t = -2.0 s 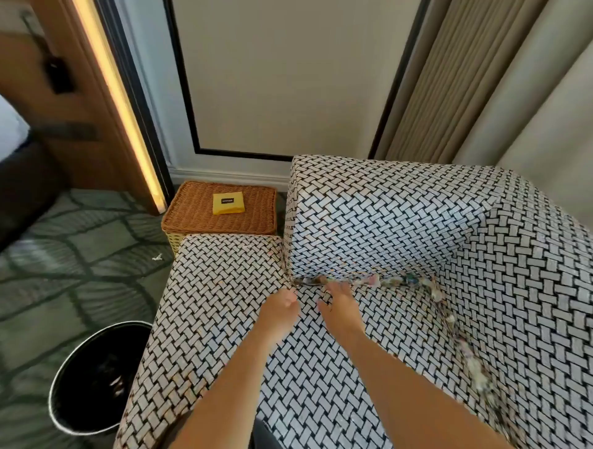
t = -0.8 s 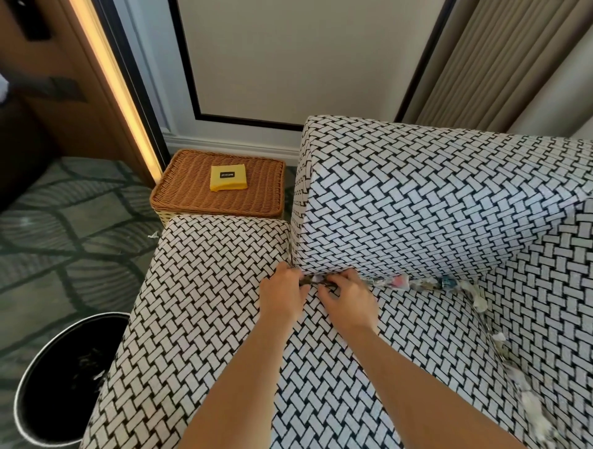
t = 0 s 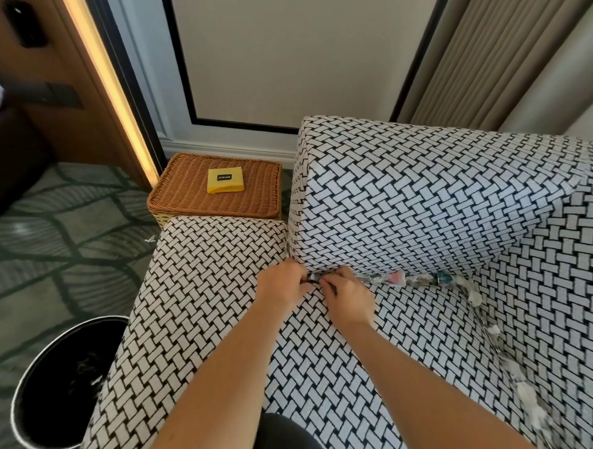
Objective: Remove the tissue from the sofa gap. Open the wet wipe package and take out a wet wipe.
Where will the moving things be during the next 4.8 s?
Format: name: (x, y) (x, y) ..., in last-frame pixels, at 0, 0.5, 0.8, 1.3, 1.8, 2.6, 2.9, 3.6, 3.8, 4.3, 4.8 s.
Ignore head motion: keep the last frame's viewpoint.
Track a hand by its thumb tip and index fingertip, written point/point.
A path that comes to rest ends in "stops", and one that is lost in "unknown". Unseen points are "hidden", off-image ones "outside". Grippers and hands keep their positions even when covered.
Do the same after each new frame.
yellow pouch with black label: (225, 180) (225, 180) (225, 180) (225, 180) (225, 180) (225, 180) (233, 178) (219, 200) (208, 191) (191, 210) (274, 308)
small silver coin: hidden (292, 275) (289, 281) (281, 293) (219, 250) (222, 193) (235, 196) (239, 199) (229, 195) (198, 176) (269, 274)
left hand: (314, 280)/(305, 277) (289, 269)/(297, 274) (281, 273)/(287, 282) (277, 282)/(293, 289) (193, 248)/(203, 254) (207, 186)/(203, 176) (231, 191)/(225, 159) (227, 199)/(209, 184) (214, 178)/(197, 177) (189, 168)/(201, 190) (260, 251)/(293, 282)
right hand: (323, 278)/(322, 276) (319, 282)/(321, 274) (346, 289)/(337, 282) (291, 289)/(282, 288) (201, 240)/(192, 251) (225, 188)/(220, 189) (238, 190)/(233, 190) (241, 195)/(242, 192) (232, 191)/(230, 191) (194, 171)/(199, 174) (270, 260)/(274, 264)

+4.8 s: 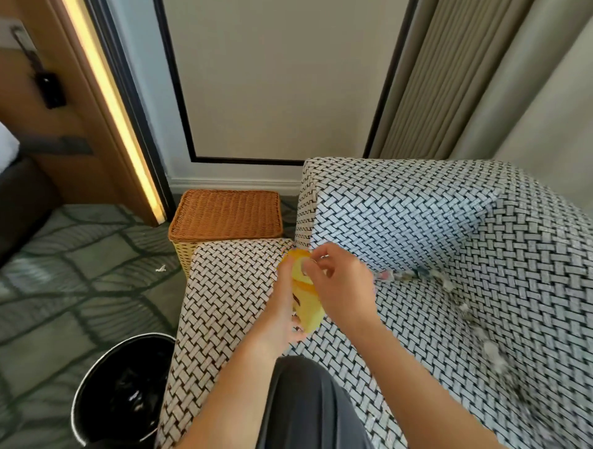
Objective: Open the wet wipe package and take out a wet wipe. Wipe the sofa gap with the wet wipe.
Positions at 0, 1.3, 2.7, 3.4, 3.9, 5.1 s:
yellow pouch with black label: (306, 294) (307, 296) (294, 307) stops
left hand: (294, 255)/(315, 277) (328, 319)/(297, 270) (308, 332)/(282, 284) (307, 331)/(284, 287) stops
right hand: (304, 258)/(307, 261) (354, 278)/(350, 274) (303, 292)/(301, 293) (354, 276)/(361, 278) (353, 281)/(350, 284) (350, 280)/(351, 278)

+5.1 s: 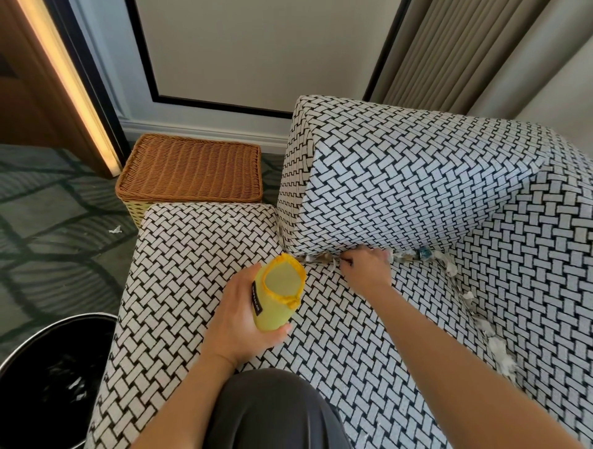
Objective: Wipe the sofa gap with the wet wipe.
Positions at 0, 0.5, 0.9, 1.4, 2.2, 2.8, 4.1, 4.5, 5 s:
yellow pouch with black label: (277, 293) (278, 293) (278, 293) (247, 277) (235, 279) (238, 280) (239, 280) (240, 280) (250, 289)
left hand: (287, 327)/(264, 270) (288, 325)/(266, 270) (288, 325)/(264, 270) (271, 300)/(219, 262) (260, 299)/(209, 262) (261, 300)/(213, 263) (262, 301)/(215, 263) (263, 301)/(214, 264) (277, 315)/(239, 265)
right hand: (342, 259)/(342, 256) (340, 254)/(345, 252) (334, 261)/(335, 265) (286, 234)/(278, 230) (275, 224)/(269, 213) (268, 222)/(269, 217) (281, 239)/(277, 234) (264, 210)/(262, 208) (256, 265)/(257, 266)

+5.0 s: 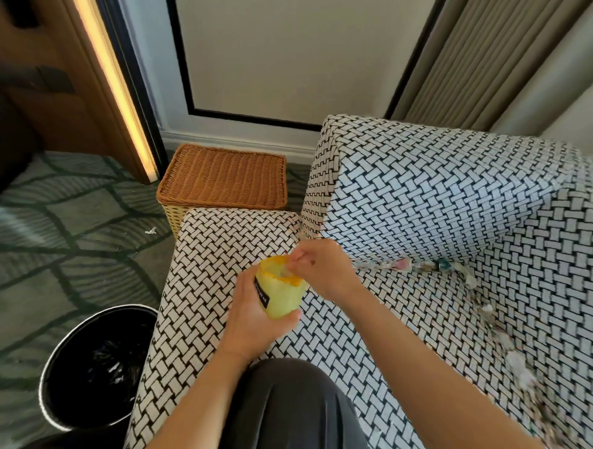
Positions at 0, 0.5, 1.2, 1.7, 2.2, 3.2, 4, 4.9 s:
yellow pouch with black label: (279, 288) (430, 325) outside outside outside outside outside outside
left hand: (302, 313)/(269, 266) (442, 292)/(425, 292) outside/(506, 441) outside outside outside outside outside
right hand: (285, 266)/(286, 267) (439, 281)/(442, 282) (526, 420)/(515, 440) outside outside outside outside outside

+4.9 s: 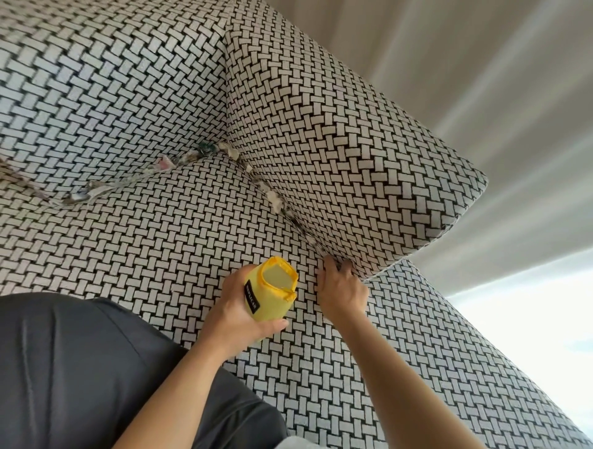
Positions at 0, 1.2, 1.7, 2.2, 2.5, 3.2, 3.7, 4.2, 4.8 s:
right hand: (322, 268)/(329, 253) (317, 262)/(322, 261) (339, 275)/(331, 261) (309, 255)/(307, 255) (314, 271)/(302, 265) (341, 293)/(344, 268) (323, 267)/(319, 241) (305, 238)/(300, 229) (270, 266)/(267, 272)

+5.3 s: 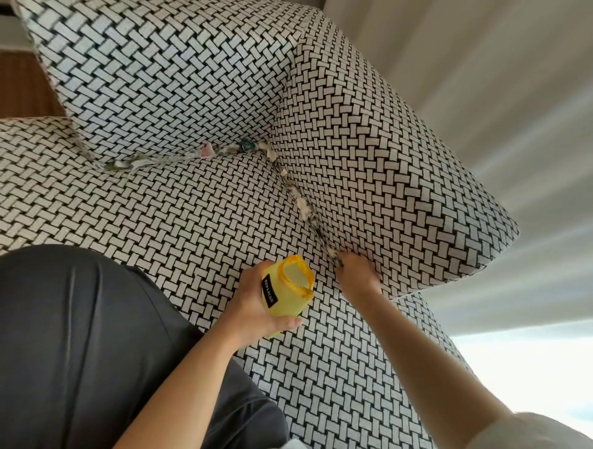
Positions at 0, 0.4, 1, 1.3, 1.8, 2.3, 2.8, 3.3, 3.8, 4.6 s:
right hand: (341, 266)/(337, 261) (337, 261)/(332, 269) (344, 258)/(336, 264) (324, 258)/(321, 278) (333, 249)/(330, 246) (318, 237)/(318, 243) (330, 242)/(328, 244) (293, 267)/(292, 279) (316, 236)/(323, 224) (318, 239)/(321, 235)

